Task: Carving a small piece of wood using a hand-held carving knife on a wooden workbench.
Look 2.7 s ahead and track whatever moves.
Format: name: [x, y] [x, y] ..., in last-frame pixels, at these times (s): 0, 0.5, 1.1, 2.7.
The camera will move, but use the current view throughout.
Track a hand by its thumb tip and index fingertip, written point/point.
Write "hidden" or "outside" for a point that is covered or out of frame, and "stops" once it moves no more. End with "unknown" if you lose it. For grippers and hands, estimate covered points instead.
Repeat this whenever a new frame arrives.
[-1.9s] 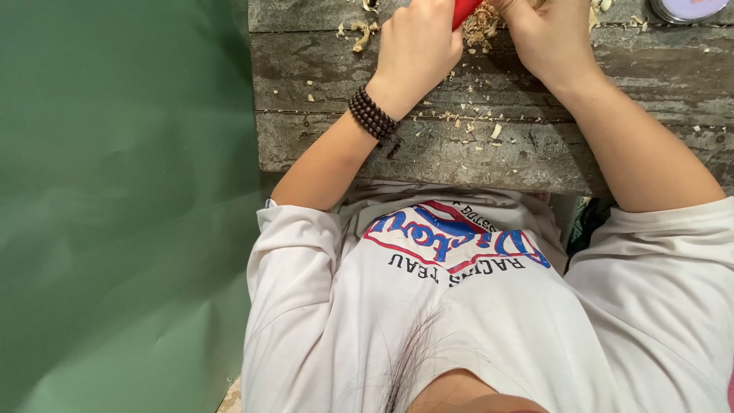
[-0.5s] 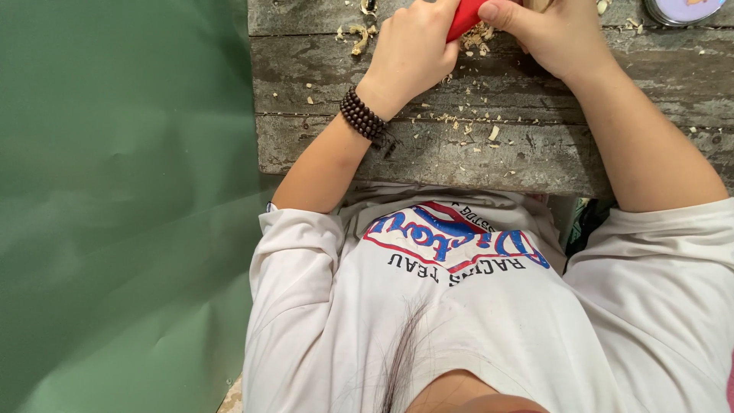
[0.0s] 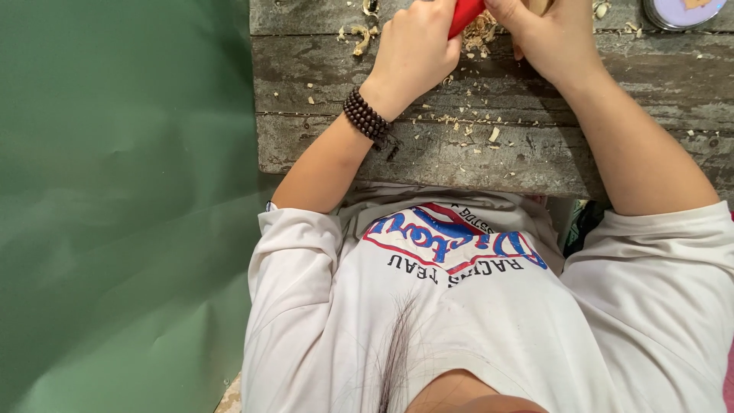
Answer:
right hand: outside/[523, 43] outside/[524, 15] [493, 3]/[503, 23] outside/[521, 13]

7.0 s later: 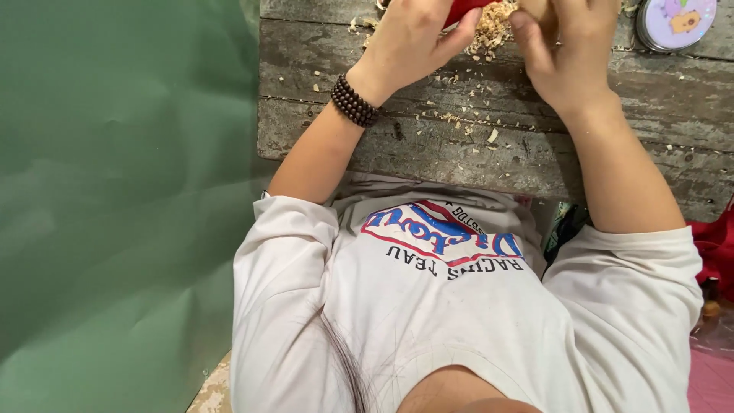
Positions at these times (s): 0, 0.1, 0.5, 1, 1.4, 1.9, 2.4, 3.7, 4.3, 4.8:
red-handled carving knife: hidden hidden [497, 1] [498, 11] [499, 19] [494, 12] [487, 1] [500, 26] [500, 26] [494, 14]
small light wooden piece: hidden [557, 8] [549, 21] [542, 28] [530, 40] [519, 47] [549, 23] [543, 27] [547, 22] [539, 23]

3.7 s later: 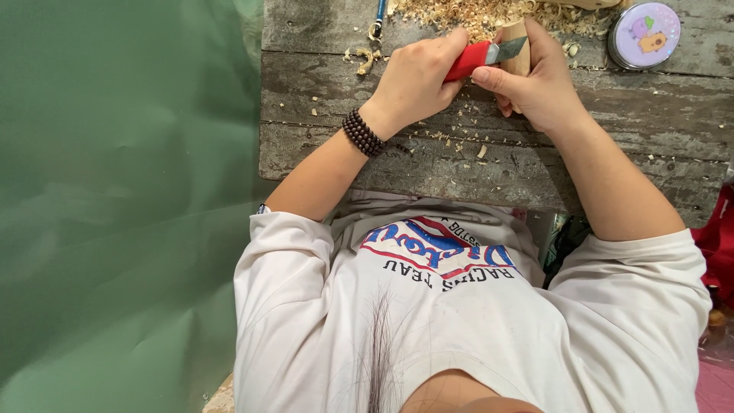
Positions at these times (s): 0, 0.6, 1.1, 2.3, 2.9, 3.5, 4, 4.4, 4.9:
red-handled carving knife: [478, 56] [478, 57] [473, 46] [470, 53] [470, 52] [472, 54] [470, 51] [413, 36] [390, 51]
small light wooden piece: [516, 56] [519, 52] [512, 53] [508, 56] [507, 55] [509, 57] [509, 57] [459, 37] [433, 40]
left hand: [455, 74]/[456, 55] [458, 75]/[457, 52] [456, 63]/[452, 42] [452, 73]/[456, 43] [453, 72]/[452, 46] [463, 80]/[459, 43] [458, 76]/[455, 40] [414, 61]/[401, 32] [397, 68]/[380, 62]
right hand: [473, 72]/[496, 51] [473, 72]/[498, 45] [470, 58]/[499, 46] [467, 67]/[493, 43] [467, 66]/[491, 41] [472, 69]/[491, 33] [472, 59]/[509, 70] [428, 40]/[439, 24] [391, 59]/[424, 50]

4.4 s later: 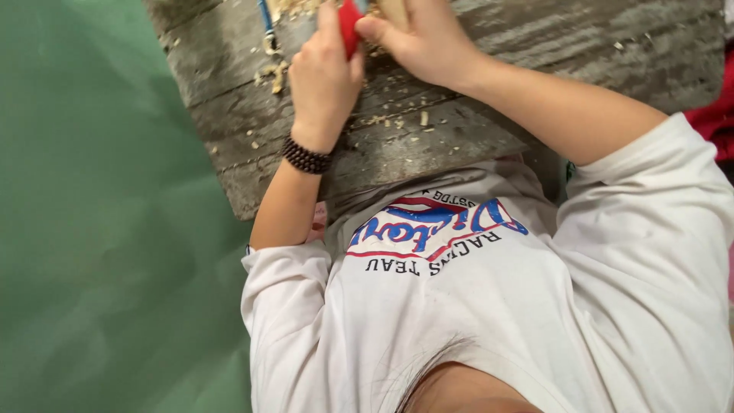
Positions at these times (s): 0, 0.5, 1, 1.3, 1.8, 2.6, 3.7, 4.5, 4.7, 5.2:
red-handled carving knife: [350, 18] [327, 42] [405, 20] [411, 23] [409, 14] [412, 20] [415, 29] stops
small light wooden piece: [395, 11] [364, 22] [453, 22] [453, 25] [447, 13] stops
left hand: [358, 44]/[336, 17] [340, 57]/[319, 55] [401, 48]/[392, 19] [404, 49]/[396, 13] [405, 41]/[389, 17] [401, 46]/[388, 28] [404, 55]/[392, 30] [406, 56]/[394, 26] [404, 55]/[394, 28] [399, 54]/[389, 30]
right hand: [361, 23]/[370, 2] [326, 52]/[357, 36] [412, 27]/[459, 59] [414, 32]/[464, 51] [410, 26]/[430, 5] [409, 36]/[428, 11] [403, 49]/[429, 1] [403, 46]/[428, 4] [404, 45]/[436, 9] [405, 42]/[438, 10]

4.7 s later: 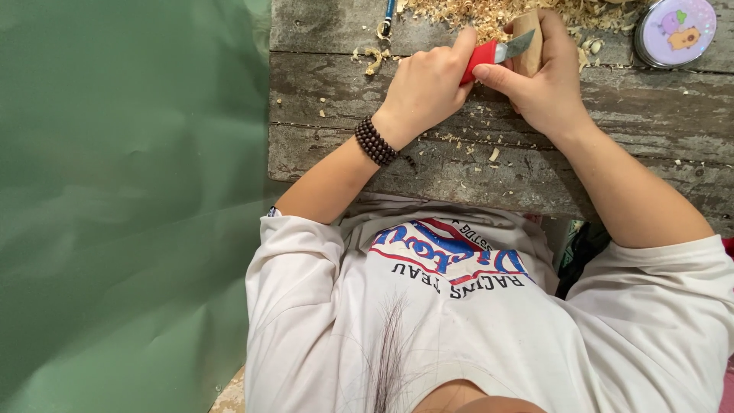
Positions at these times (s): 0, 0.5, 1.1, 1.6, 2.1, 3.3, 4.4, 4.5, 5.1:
left hand: [467, 77]/[465, 49] [462, 75]/[460, 51] [469, 75]/[465, 48] [469, 75]/[461, 42] [460, 76]/[465, 34] [462, 76]/[463, 37] [461, 82]/[468, 42] [459, 83]/[467, 45] [460, 74]/[461, 45]
right hand: [476, 67]/[514, 40] [476, 65]/[513, 41] [479, 64]/[508, 11] [480, 52]/[511, 49] [475, 62]/[500, 31] [472, 65]/[495, 28] [476, 80]/[508, 45] [477, 80]/[506, 38] [476, 63]/[496, 33]

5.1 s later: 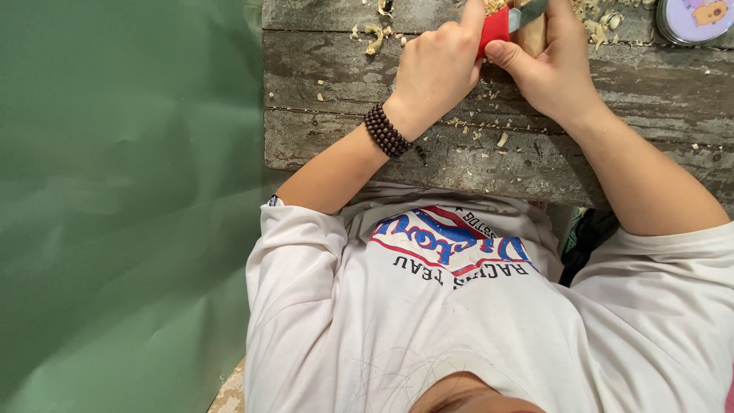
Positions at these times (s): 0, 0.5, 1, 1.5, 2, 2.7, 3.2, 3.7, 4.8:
red-handled carving knife: [498, 25] [492, 11] [498, 25] [498, 17] [501, 32] [497, 8] [494, 25] [488, 10] [491, 15]
left hand: [468, 53]/[470, 21] [475, 44]/[466, 9] [472, 54]/[473, 14] [476, 50]/[475, 4] [468, 55]/[479, 10] [462, 32]/[470, 5] [465, 53]/[474, 10] [463, 37]/[462, 8] [464, 44]/outside
right hand: [487, 41]/[510, 7] [491, 20]/[521, 30] [484, 43]/[512, 9] [488, 36]/[516, 16] [489, 55]/[509, 21] [494, 16]/[526, 31] [485, 41]/outside [490, 19]/[529, 38] [486, 30]/[515, 17]

